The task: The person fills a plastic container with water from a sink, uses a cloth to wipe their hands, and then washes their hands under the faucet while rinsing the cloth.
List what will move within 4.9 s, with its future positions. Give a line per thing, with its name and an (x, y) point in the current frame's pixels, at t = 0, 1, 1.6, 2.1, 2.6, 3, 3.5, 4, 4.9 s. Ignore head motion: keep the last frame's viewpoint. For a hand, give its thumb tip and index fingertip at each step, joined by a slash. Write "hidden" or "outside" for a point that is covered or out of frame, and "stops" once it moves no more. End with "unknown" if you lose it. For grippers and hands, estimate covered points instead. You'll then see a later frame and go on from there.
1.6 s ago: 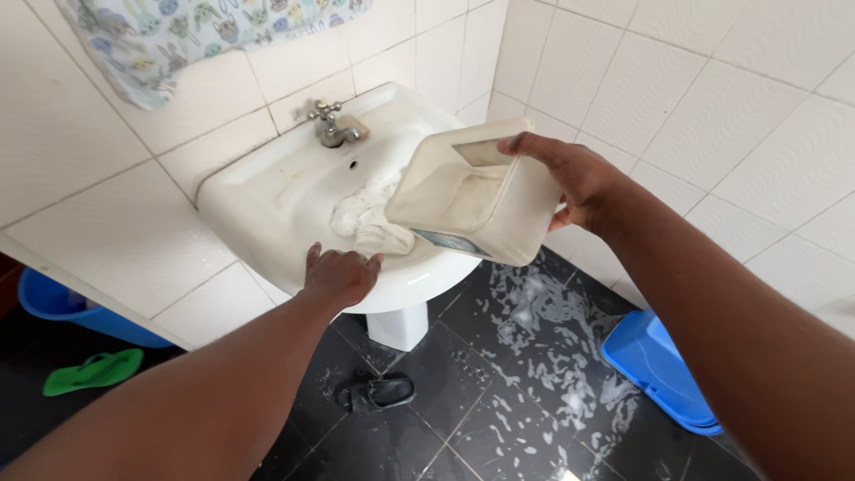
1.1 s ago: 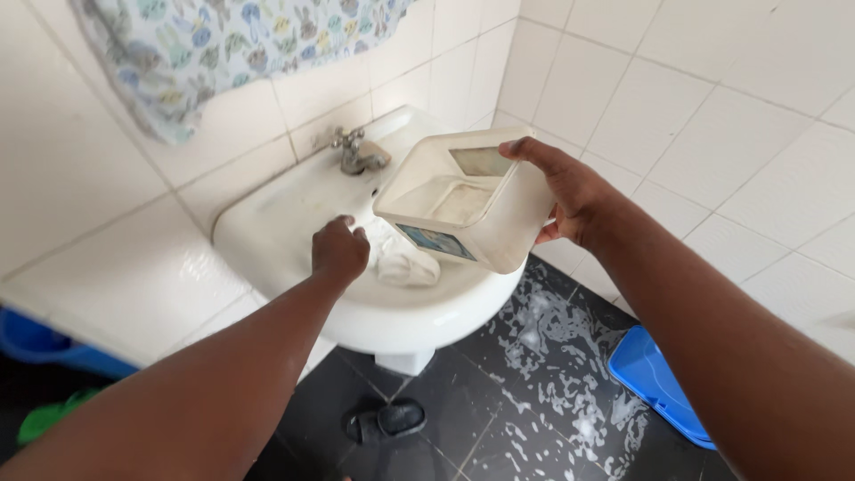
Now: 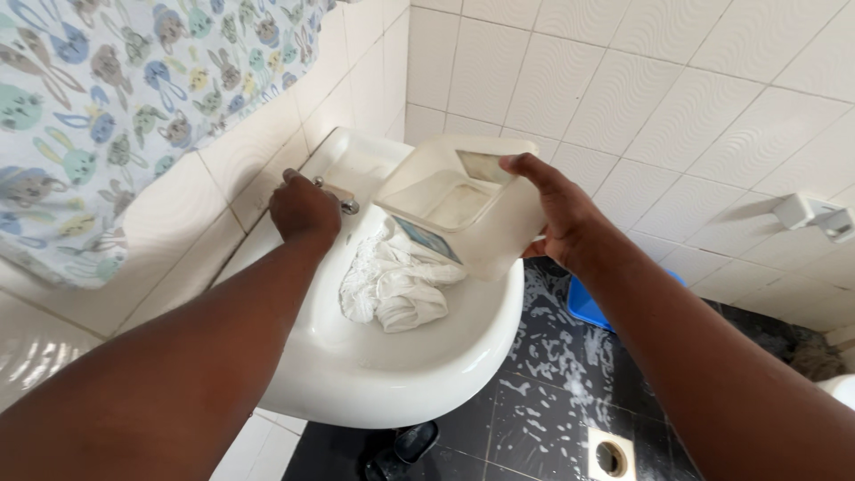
translucent plastic container: (462, 203) (426, 161) (431, 204) (404, 221) (400, 247) (405, 264) (413, 279) (390, 274) (270, 301)
left hand: (323, 189)/(297, 183) (322, 292)/(289, 256) (336, 296)/(299, 236) (317, 292)/(313, 235) (323, 297)/(277, 244) (324, 343)/(293, 285) (325, 343)/(327, 301) (312, 233)/(313, 249) (225, 273)/(165, 243)
right hand: (507, 162)/(513, 180) (470, 106)/(478, 130) (476, 160)/(482, 170) (445, 181)/(466, 188) (437, 216)/(463, 221) (448, 238)/(468, 234) (462, 254)/(477, 249) (438, 269)/(448, 253) (294, 326)/(308, 313)

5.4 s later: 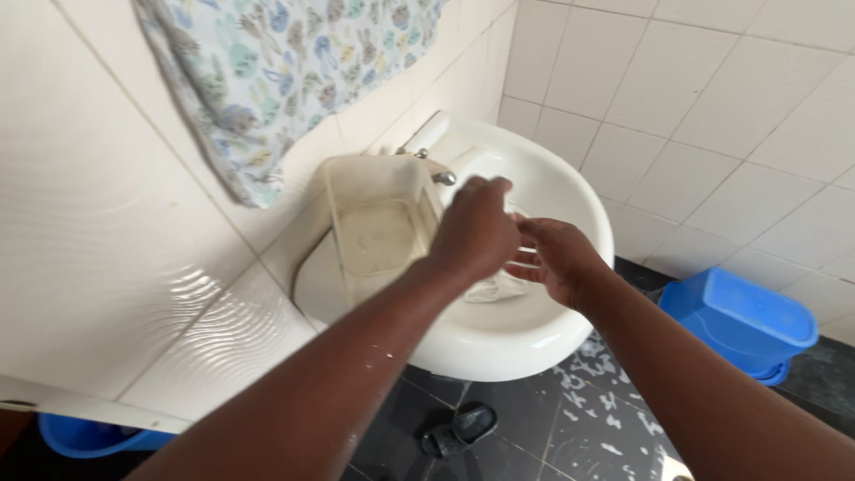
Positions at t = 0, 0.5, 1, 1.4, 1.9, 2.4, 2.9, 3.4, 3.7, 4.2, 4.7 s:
translucent plastic container: (381, 227) (381, 227) (381, 227) (381, 227) (381, 227) (381, 227) (405, 233) (454, 169) (498, 116) (510, 117) (507, 114)
white cloth: (497, 286) (497, 286) (495, 226) (526, 211) (567, 189) (493, 212) (514, 257) (526, 257) (506, 226) (505, 217) (505, 215)
left hand: (508, 221)/(500, 185) (502, 242)/(460, 246) (503, 247)/(463, 256) (529, 227)/(482, 230) (542, 211)/(530, 183) (490, 232)/(453, 211) (497, 260)/(482, 256) (496, 272)/(471, 265) (480, 245)/(446, 226) (480, 240)/(452, 218) (481, 238)/(455, 219)
right hand: (513, 213)/(501, 229) (517, 270)/(535, 234) (498, 289)/(507, 250) (516, 255)/(509, 241) (568, 176)/(594, 165) (495, 195)/(502, 182) (449, 232)/(449, 230) (509, 161)/(505, 172) (540, 121)/(541, 128) (538, 125)/(539, 130) (517, 119)/(525, 129)

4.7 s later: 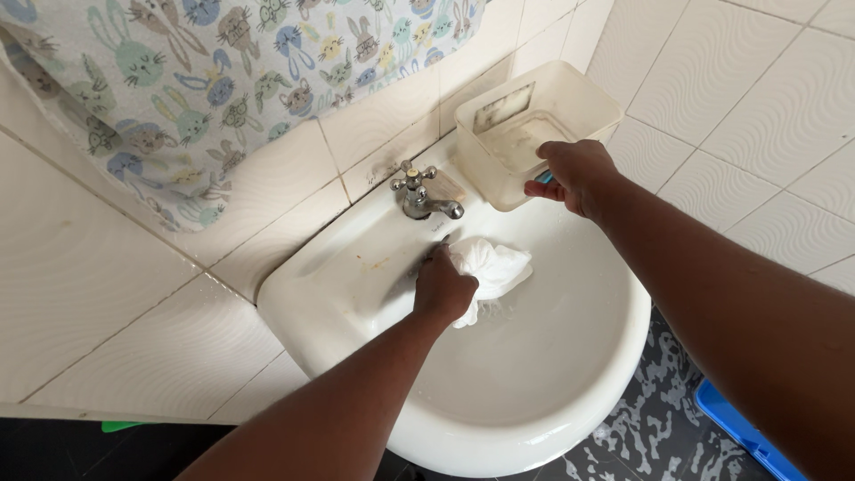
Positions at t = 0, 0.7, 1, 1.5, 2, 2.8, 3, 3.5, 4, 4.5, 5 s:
translucent plastic container: (534, 134) (504, 141) stops
white cloth: (488, 271) (487, 269) (482, 290) (472, 293) (464, 300) (469, 251) (476, 258) (442, 261) (453, 330) (458, 273) (454, 268)
chrome cross tap handle: (413, 178) (413, 178) (413, 178) (397, 175) stops
left hand: (466, 279)/(444, 247) (466, 277)/(443, 245) (468, 275)/(446, 243) (463, 273)/(457, 254) (472, 262)/(465, 253) (469, 280)/(456, 232) (458, 253)/(459, 241) (466, 260)/(476, 263) (465, 280)/(470, 277) (449, 238)/(467, 267) (448, 256)/(461, 261)
right hand: (539, 147)/(551, 158) (553, 138)/(566, 168) (448, 211)/(462, 195) (405, 192)/(397, 173) (416, 228)/(416, 233) (460, 243)/(481, 232) (474, 246)/(485, 232) (423, 257)/(441, 246) (466, 242)/(470, 236) (472, 264)/(467, 253) (463, 242)/(461, 263)

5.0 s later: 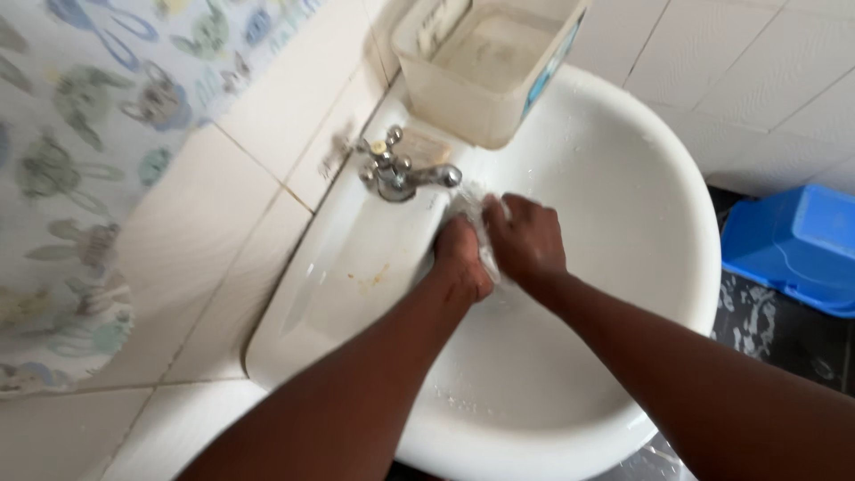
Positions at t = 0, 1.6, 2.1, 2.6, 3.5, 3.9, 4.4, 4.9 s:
white cloth: (478, 230) (476, 242) (505, 206) (483, 225) (474, 249) (429, 306) (483, 261) (465, 235)
left hand: (461, 215)/(476, 215) (501, 267)/(500, 240) (500, 217)/(486, 198) (489, 244)/(462, 219) (448, 294)/(449, 268) (384, 271)/(376, 237) (424, 280)/(418, 241) (428, 262)/(401, 217)
right hand: (489, 198)/(492, 223) (460, 240)/(476, 230) (497, 194)/(522, 178) (480, 268)/(484, 213) (451, 297)/(461, 239) (416, 295)/(452, 251) (490, 303)/(482, 242) (452, 244)/(466, 200)

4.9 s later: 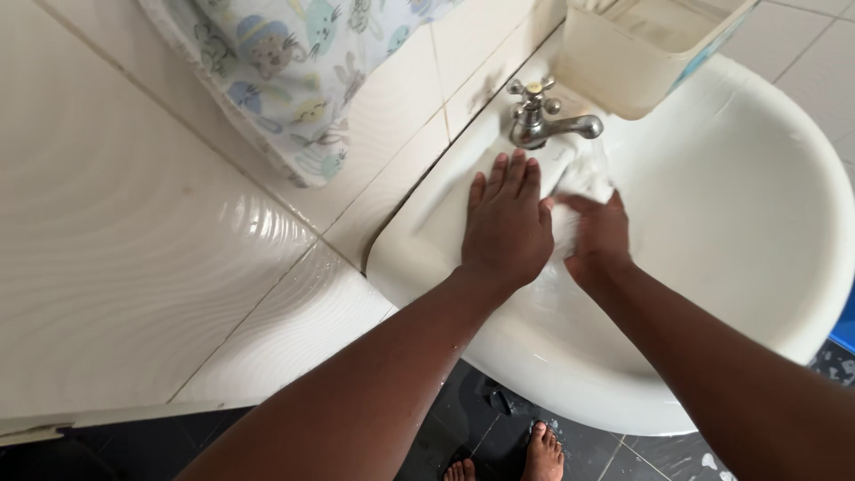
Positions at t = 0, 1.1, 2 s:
white cloth: (577, 200) (573, 240) (614, 207)
left hand: (548, 202)/(532, 159) (564, 267)/(537, 221) (580, 218)/(582, 200)
right hand: (564, 203)/(586, 170) (569, 281)/(583, 225) (591, 251)/(617, 198)

